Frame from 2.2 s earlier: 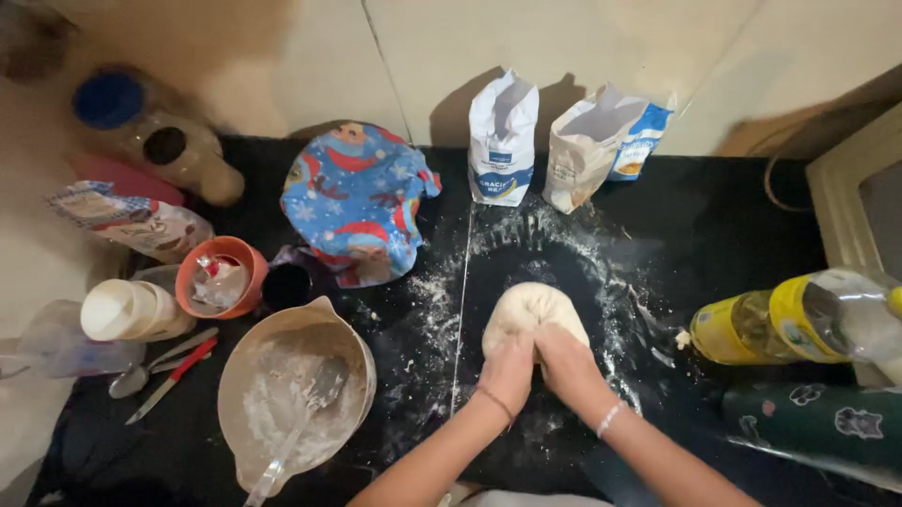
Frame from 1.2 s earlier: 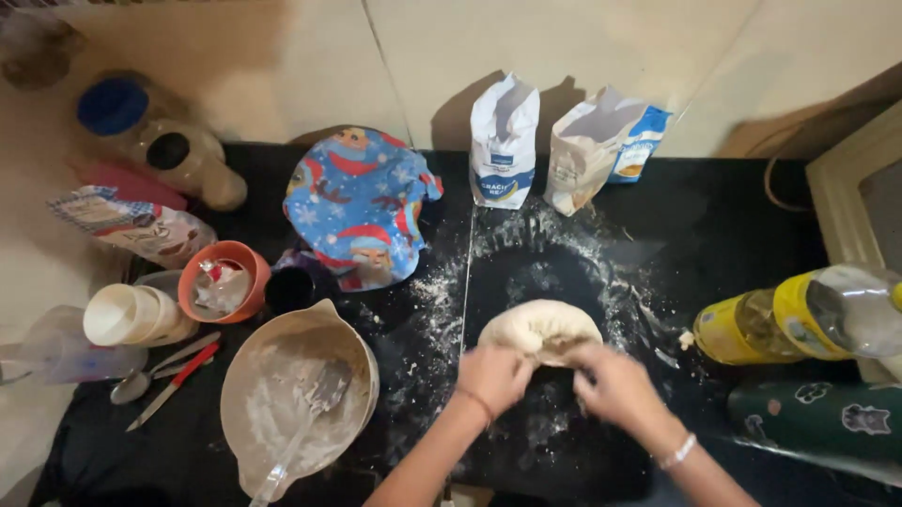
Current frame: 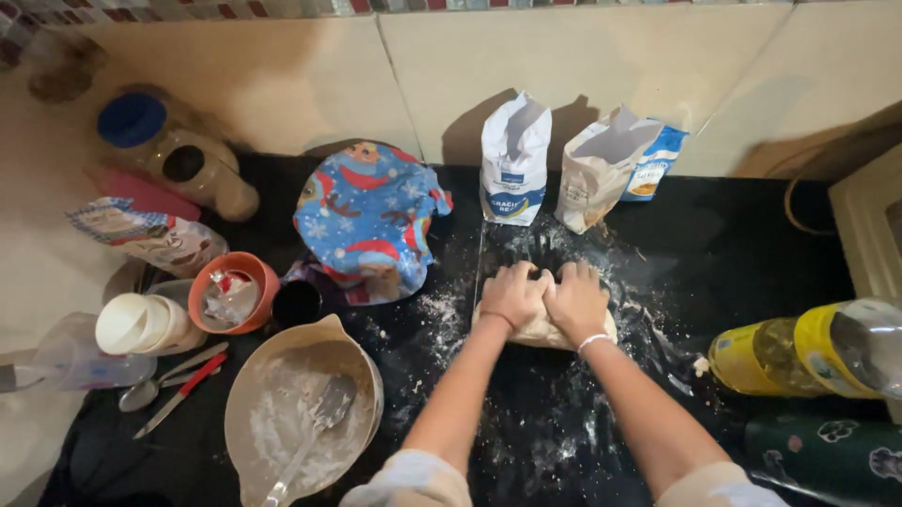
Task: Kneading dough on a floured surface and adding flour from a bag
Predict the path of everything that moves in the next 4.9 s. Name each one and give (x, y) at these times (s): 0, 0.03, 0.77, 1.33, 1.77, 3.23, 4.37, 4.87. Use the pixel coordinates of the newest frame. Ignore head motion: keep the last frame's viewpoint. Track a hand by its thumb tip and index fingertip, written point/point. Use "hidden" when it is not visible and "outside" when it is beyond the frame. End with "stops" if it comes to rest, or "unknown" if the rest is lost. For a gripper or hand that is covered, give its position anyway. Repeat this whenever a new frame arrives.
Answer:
pale lump of dough: (544, 315) (544, 314) (518, 358) (521, 349) (519, 389) (532, 430) stops
open beige paper flour bag: (602, 170) (602, 170) (602, 170) (596, 177) (621, 302) (563, 421) (601, 243) (609, 235)
left hand: (543, 279)/(535, 269) (543, 278)/(537, 270) (555, 400)/(550, 389) (558, 361)/(540, 320) (488, 329)/(500, 316) (468, 357)/(491, 348) (560, 318)/(518, 254) (477, 338)/(490, 331)
right hand: (542, 272)/(562, 281) (541, 271)/(562, 283) (509, 337)/(527, 344) (601, 196)/(606, 202) (622, 353)/(617, 339) (567, 315)/(547, 306) (629, 229)/(626, 219) (649, 197)/(647, 200)

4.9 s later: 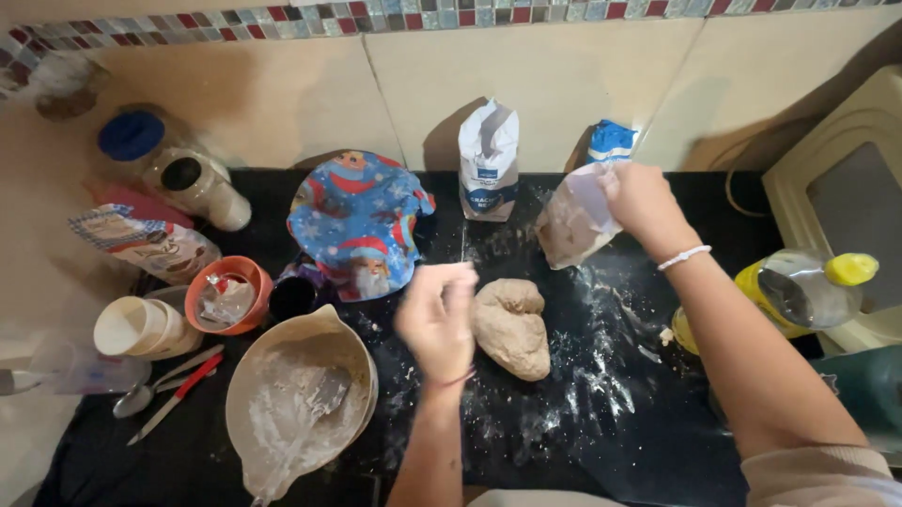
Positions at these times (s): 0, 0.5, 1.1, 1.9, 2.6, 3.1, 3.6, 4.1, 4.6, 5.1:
pale lump of dough: (512, 328) (512, 328) (522, 329) (505, 332) (481, 277) (513, 304) (533, 337) (498, 300) (518, 312) (520, 321)
left hand: (463, 276)/(474, 269) (445, 212)/(447, 213) (532, 328)/(525, 290) (504, 355)/(491, 313) (466, 258)/(457, 271) (513, 314)/(493, 290) (550, 384)/(552, 331) (475, 305)/(463, 288) (503, 339)/(493, 302) (495, 290)/(494, 279)
right hand: (607, 173)/(606, 178) (571, 222)/(575, 214) (542, 269)/(547, 271) (514, 267)/(515, 271) (522, 320)/(518, 309) (538, 264)/(540, 253) (497, 272)/(485, 277) (557, 279)/(556, 281) (566, 309)/(557, 295) (544, 330)/(533, 293)

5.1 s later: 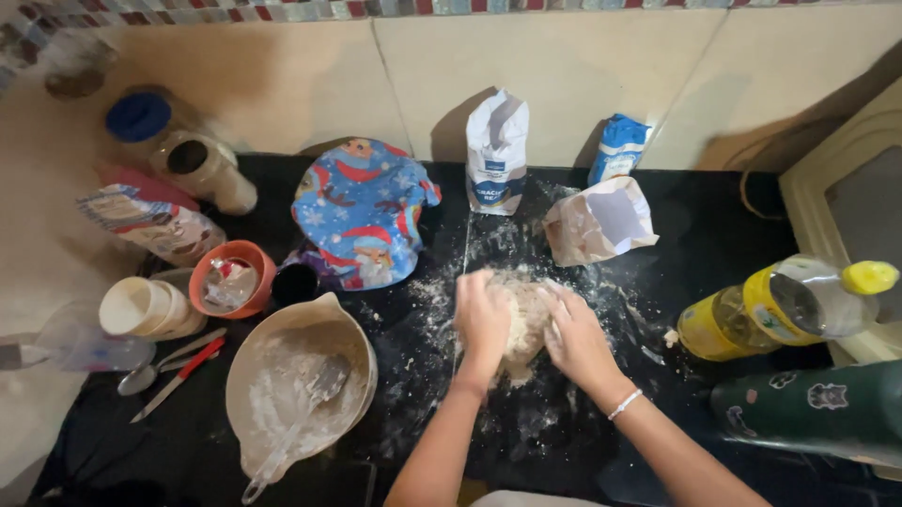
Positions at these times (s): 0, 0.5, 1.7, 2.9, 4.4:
left hand: (497, 285)/(496, 273) (560, 278)/(557, 269) (530, 238)/(522, 228) (590, 336)/(576, 341) (522, 301)/(524, 292)
right hand: (545, 328)/(536, 290) (500, 380)/(475, 346) (476, 377)/(464, 351) (526, 269)/(528, 259) (520, 302)/(520, 283)

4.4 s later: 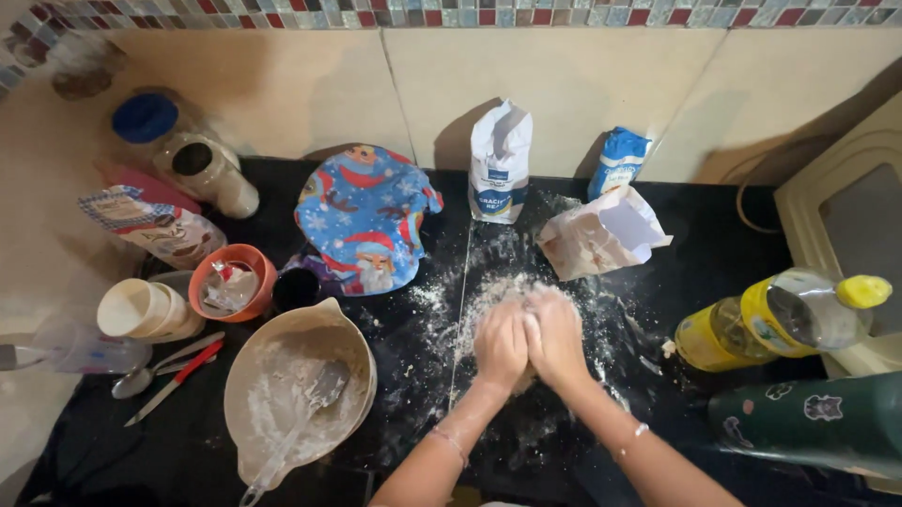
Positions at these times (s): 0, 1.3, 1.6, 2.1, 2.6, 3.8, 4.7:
pale lump of dough: (527, 338) (521, 300) (522, 324) (527, 327) (510, 336) (518, 316) (529, 374)
left hand: (525, 317)/(526, 308) (519, 278)/(515, 264) (520, 298)/(517, 289) (504, 288)/(501, 279) (500, 291)/(506, 305) (516, 290)/(507, 283) (523, 372)/(519, 390)
right hand: (522, 317)/(522, 299) (527, 279)/(526, 271) (526, 300)/(533, 300) (562, 293)/(563, 299) (526, 307)/(522, 315) (528, 290)/(533, 295) (533, 372)/(543, 385)

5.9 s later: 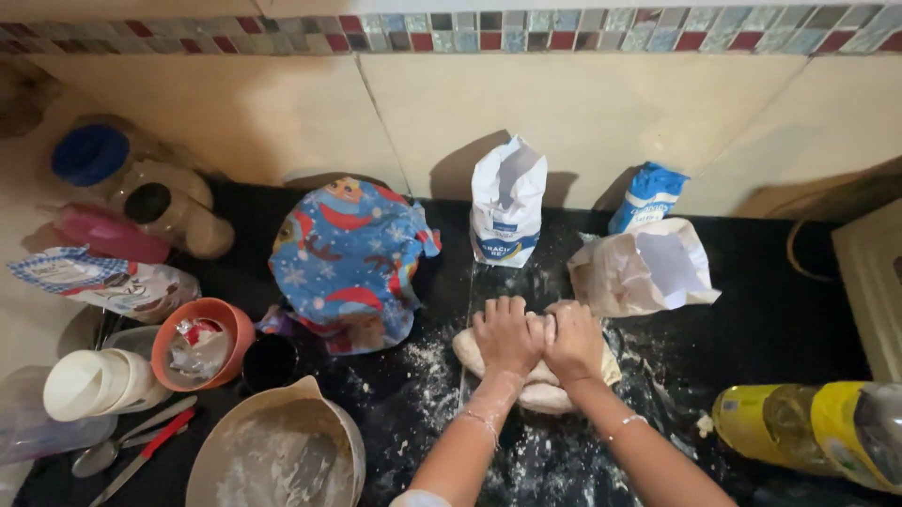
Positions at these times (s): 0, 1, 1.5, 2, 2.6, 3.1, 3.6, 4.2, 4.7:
pale lump of dough: (540, 363) (540, 424) (539, 384) (542, 356) (545, 441) (552, 430) (553, 432) (540, 402) (554, 418)
left hand: (533, 320)/(523, 310) (541, 423)/(532, 432) (536, 353)/(524, 356) (531, 300)/(522, 299) (532, 379)/(517, 371) (547, 464)/(508, 446) (566, 490)/(551, 461) (566, 477)/(551, 467) (573, 473)/(550, 448)
right hand: (548, 315)/(550, 312) (554, 425)/(565, 441) (549, 348)/(561, 366) (548, 297)/(557, 304) (560, 386)/(565, 382) (572, 367)/(561, 378) (516, 389)/(529, 362) (502, 306)/(524, 313) (533, 403)/(553, 420)

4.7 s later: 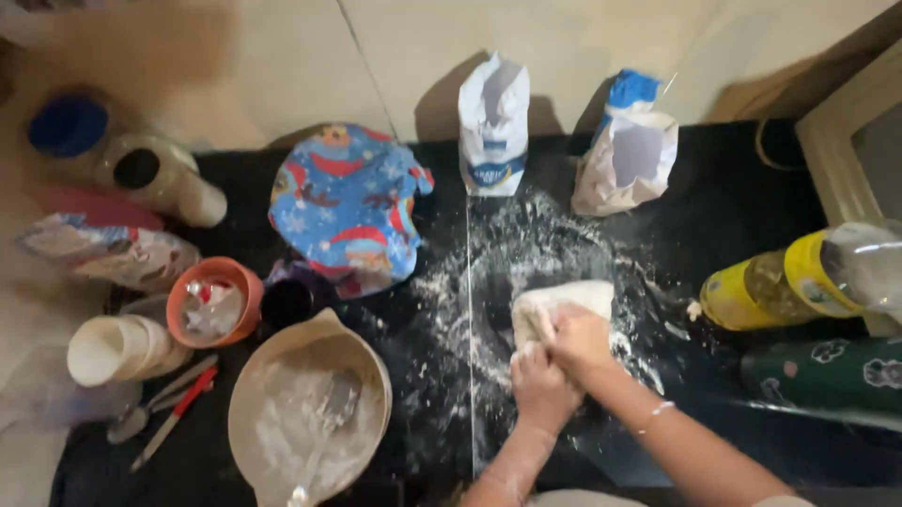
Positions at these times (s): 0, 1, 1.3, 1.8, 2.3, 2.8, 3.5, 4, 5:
pale lump of dough: (560, 317) (543, 302) (564, 315) (549, 318) (547, 319) (563, 317) (553, 314) (556, 311) (536, 312)
left hand: (583, 356)/(559, 341) (572, 359)/(555, 353) (580, 373)/(555, 350) (550, 403)/(544, 363) (543, 394)/(545, 349) (550, 397)/(540, 371) (552, 392)/(537, 354) (545, 389)/(524, 343) (566, 340)/(539, 302)
right hand: (539, 308)/(559, 323) (495, 248)/(515, 267) (534, 336)/(556, 341) (513, 310)/(523, 295) (477, 284)/(481, 271) (518, 324)/(539, 334) (484, 302)/(520, 314) (504, 309)/(525, 320) (532, 293)/(549, 315)

